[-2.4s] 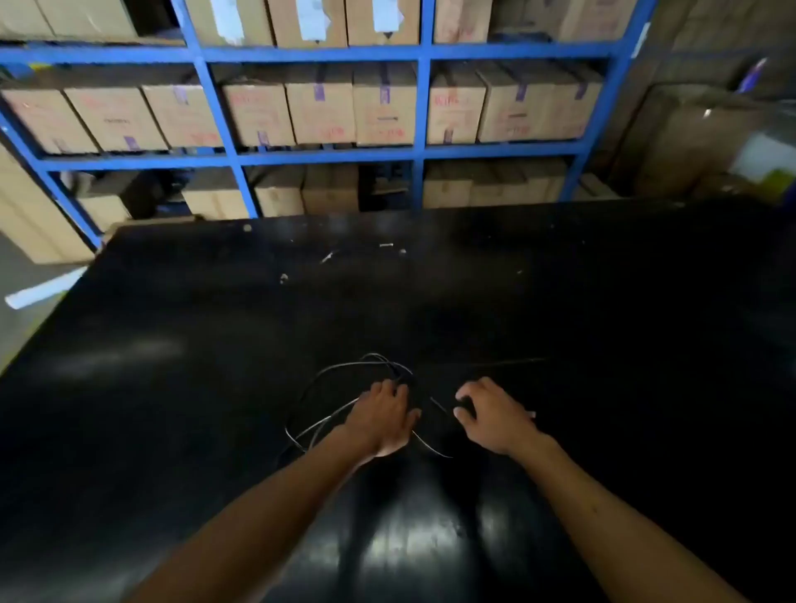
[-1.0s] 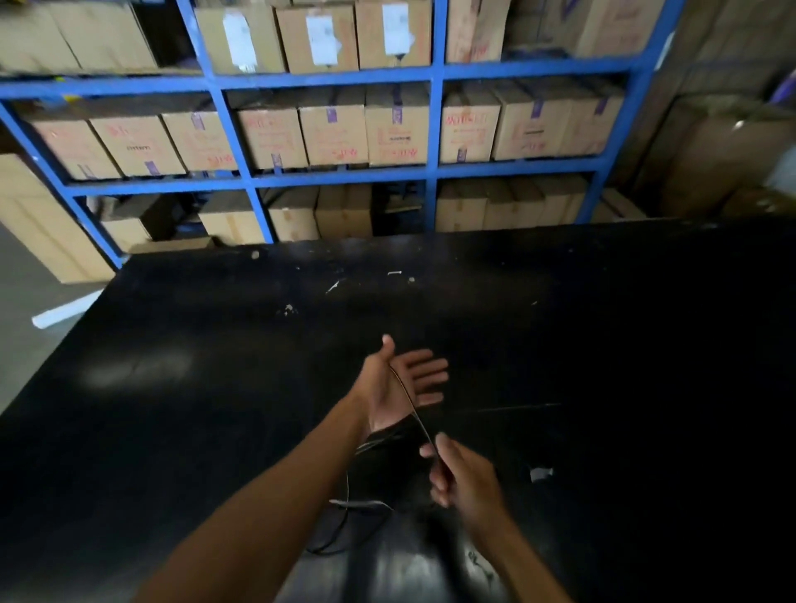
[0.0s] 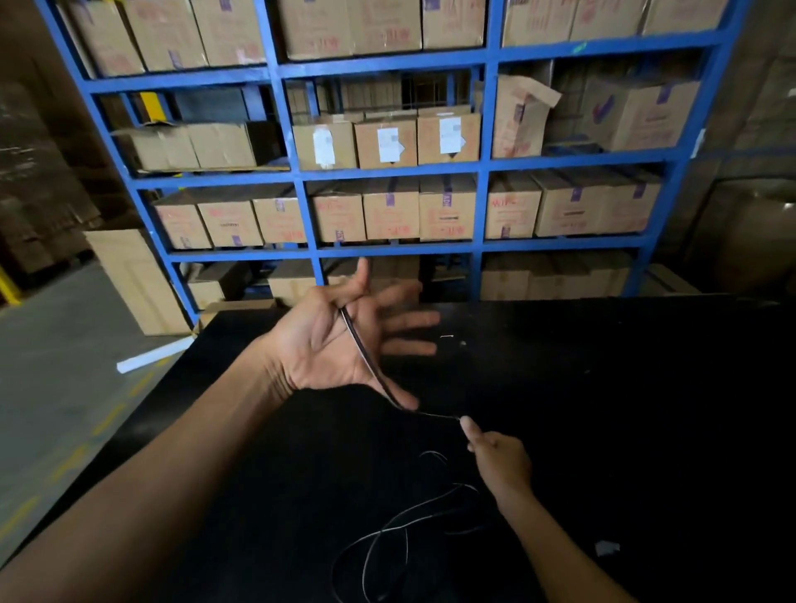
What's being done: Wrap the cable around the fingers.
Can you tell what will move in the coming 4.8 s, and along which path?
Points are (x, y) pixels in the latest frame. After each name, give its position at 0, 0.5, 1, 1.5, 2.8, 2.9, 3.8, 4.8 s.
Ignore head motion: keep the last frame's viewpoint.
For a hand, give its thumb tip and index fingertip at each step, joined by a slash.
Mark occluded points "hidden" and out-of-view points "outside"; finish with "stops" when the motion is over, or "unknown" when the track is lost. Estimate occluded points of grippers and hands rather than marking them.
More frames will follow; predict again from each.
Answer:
thin black cable: (404, 460) (426, 449) (427, 409) (419, 454) (435, 351) (447, 369) (402, 330) (408, 341)
left hand: (379, 270)/(431, 297) (394, 338)/(418, 357) (390, 279)/(435, 282) (427, 375)/(457, 393) (396, 276)/(440, 269) (415, 292)/(464, 291) (360, 280)/(398, 272) (370, 291)/(412, 294)
right hand: (466, 417)/(466, 451) (486, 289)/(503, 315) (433, 462)/(414, 475) (450, 327)/(474, 343) (454, 426)/(438, 440) (458, 416)/(453, 441) (434, 441)/(416, 438) (446, 400)/(428, 411)

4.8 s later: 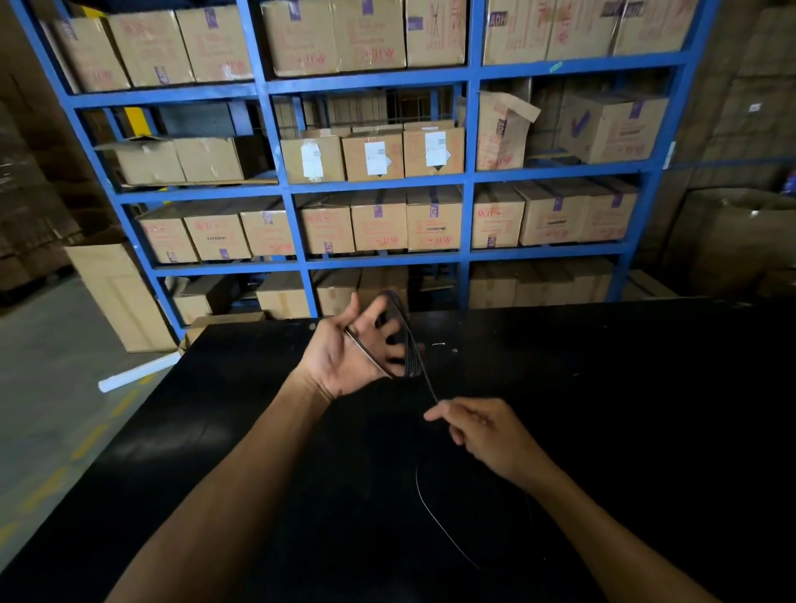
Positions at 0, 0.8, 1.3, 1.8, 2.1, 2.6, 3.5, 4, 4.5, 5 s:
thin black cable: (405, 346) (414, 424) (409, 344) (413, 413) (401, 347) (437, 422) (428, 365) (424, 396) (424, 326) (444, 386)
left hand: (368, 298)/(407, 300) (407, 367)/(434, 390) (381, 300)/(426, 303) (409, 361)/(440, 379) (370, 308)/(409, 313) (427, 362)/(473, 381) (399, 315)/(449, 319) (410, 346)/(446, 364) (390, 298)/(436, 301) (427, 335)/(479, 347)
right hand: (444, 402)/(427, 414) (447, 356)/(457, 371) (433, 429)/(419, 432) (444, 347)/(459, 360) (434, 403)/(420, 401) (460, 371)/(461, 380) (444, 415)/(438, 432) (442, 343)/(461, 356) (441, 392)/(425, 393) (472, 365)/(462, 368)

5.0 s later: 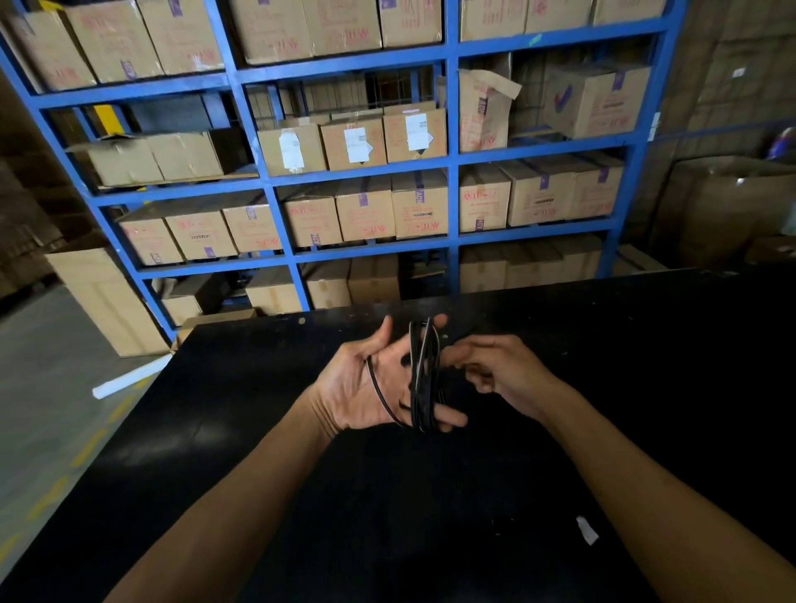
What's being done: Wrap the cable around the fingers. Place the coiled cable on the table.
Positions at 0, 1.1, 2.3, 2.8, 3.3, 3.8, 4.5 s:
thin black cable: (423, 375) (398, 382) (417, 368) (417, 387) (420, 389) (428, 395) (447, 405)
left hand: (402, 325)/(456, 334) (390, 328)/(433, 362) (383, 330)/(397, 339) (397, 353)/(406, 357) (407, 350)/(414, 368) (419, 350)/(424, 362) (436, 359)/(440, 376)
right hand: (450, 352)/(442, 355) (416, 363)/(402, 344) (441, 361)/(441, 339) (439, 381)/(430, 344) (443, 377)/(433, 345) (440, 366)/(442, 342) (459, 371)/(449, 363)

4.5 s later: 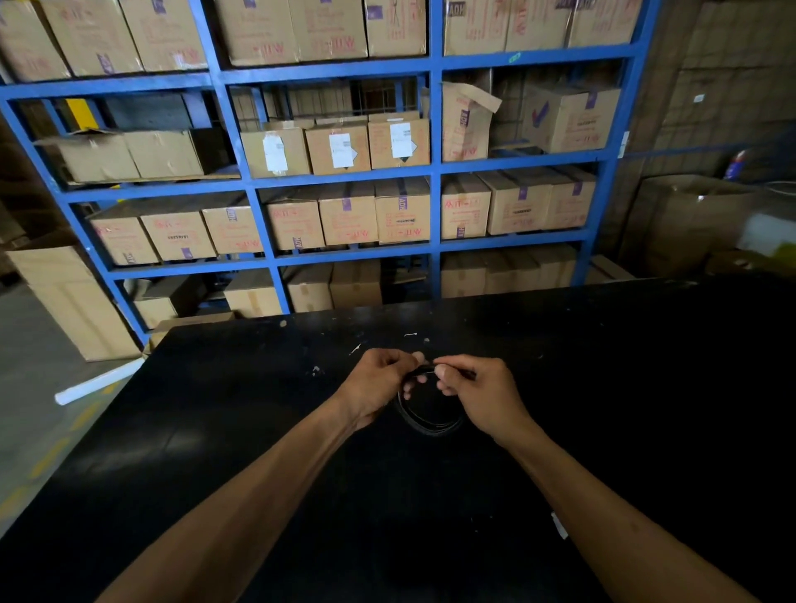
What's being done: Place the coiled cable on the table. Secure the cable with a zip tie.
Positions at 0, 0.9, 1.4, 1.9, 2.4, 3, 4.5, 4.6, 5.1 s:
thin black cable: (430, 402) (491, 448) (455, 471) (463, 465) (510, 426) (510, 424) (499, 437) (498, 438) (495, 428)
black tie strap with white tag: hidden hidden (489, 514) (506, 475) (503, 430) (511, 419) (519, 398) stops
left hand: (420, 357)/(423, 374) (476, 420)/(486, 420) (440, 447)/(448, 444) (450, 438)/(454, 436) (494, 416)/(500, 411) (494, 414)/(503, 409) (504, 403)/(513, 401) (503, 404)/(511, 402) (494, 414)/(499, 400)
right hand: (441, 369)/(432, 361) (504, 418)/(495, 425) (493, 506)/(495, 498) (514, 482)/(508, 491) (501, 433)/(492, 437) (506, 425)/(495, 417) (517, 403)/(522, 390) (515, 403)/(519, 377) (528, 404)/(519, 400)

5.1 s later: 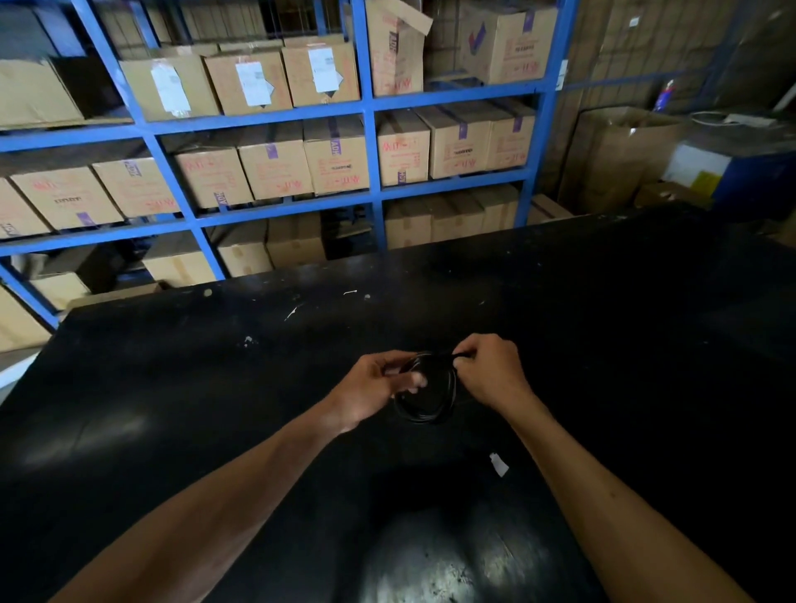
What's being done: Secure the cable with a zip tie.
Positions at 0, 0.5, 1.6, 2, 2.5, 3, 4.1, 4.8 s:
thin black cable: (424, 389) (414, 366) (450, 415) (436, 433) (413, 428) (448, 400) (422, 399) (389, 394)
black tie strap with white tag: (453, 358) (414, 353) (467, 448) (447, 466) (433, 453) (460, 430) (428, 432) (384, 435)
black tie strap with white tag: (498, 464) (498, 464) (498, 464) (493, 458) (476, 408) (450, 394) (428, 352) (411, 347)
left hand: (422, 375)/(428, 360) (398, 361)/(404, 361) (441, 393)/(442, 399) (425, 417)/(427, 426) (400, 413)/(404, 414) (435, 374)/(431, 369) (420, 365)/(420, 353) (402, 357)/(410, 361)
right hand: (459, 360)/(449, 356) (420, 410)/(420, 370) (457, 391)/(450, 385) (477, 430)/(478, 422) (474, 416)/(470, 411) (454, 390)/(460, 383) (448, 388)/(443, 383) (411, 356)/(411, 354)

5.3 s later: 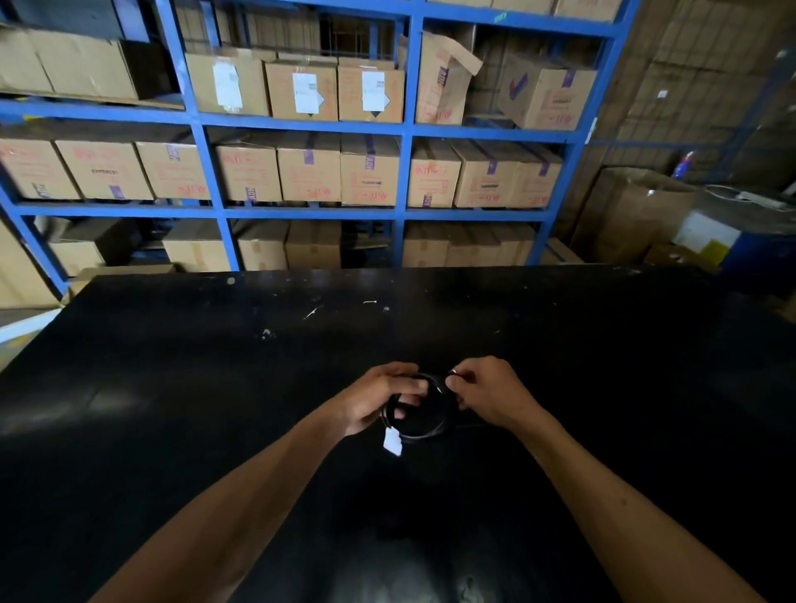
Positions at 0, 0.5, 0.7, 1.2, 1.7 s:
thin black cable: (418, 407) (421, 425) (414, 437) (394, 442) (392, 442)
black tie strap with white tag: (393, 440) (385, 437) (381, 445) (373, 446) (365, 446)
black tie strap with white tag: (453, 377) (455, 426) (446, 442) (421, 440) (423, 443)
left hand: (426, 387)/(425, 377) (396, 433)/(394, 431) (389, 442)/(390, 439) (371, 444)/(367, 447) (372, 449)/(356, 455)
right hand: (451, 380)/(449, 388) (457, 428)/(459, 432) (448, 448)/(450, 448) (425, 441)/(422, 442) (433, 451)/(434, 447)

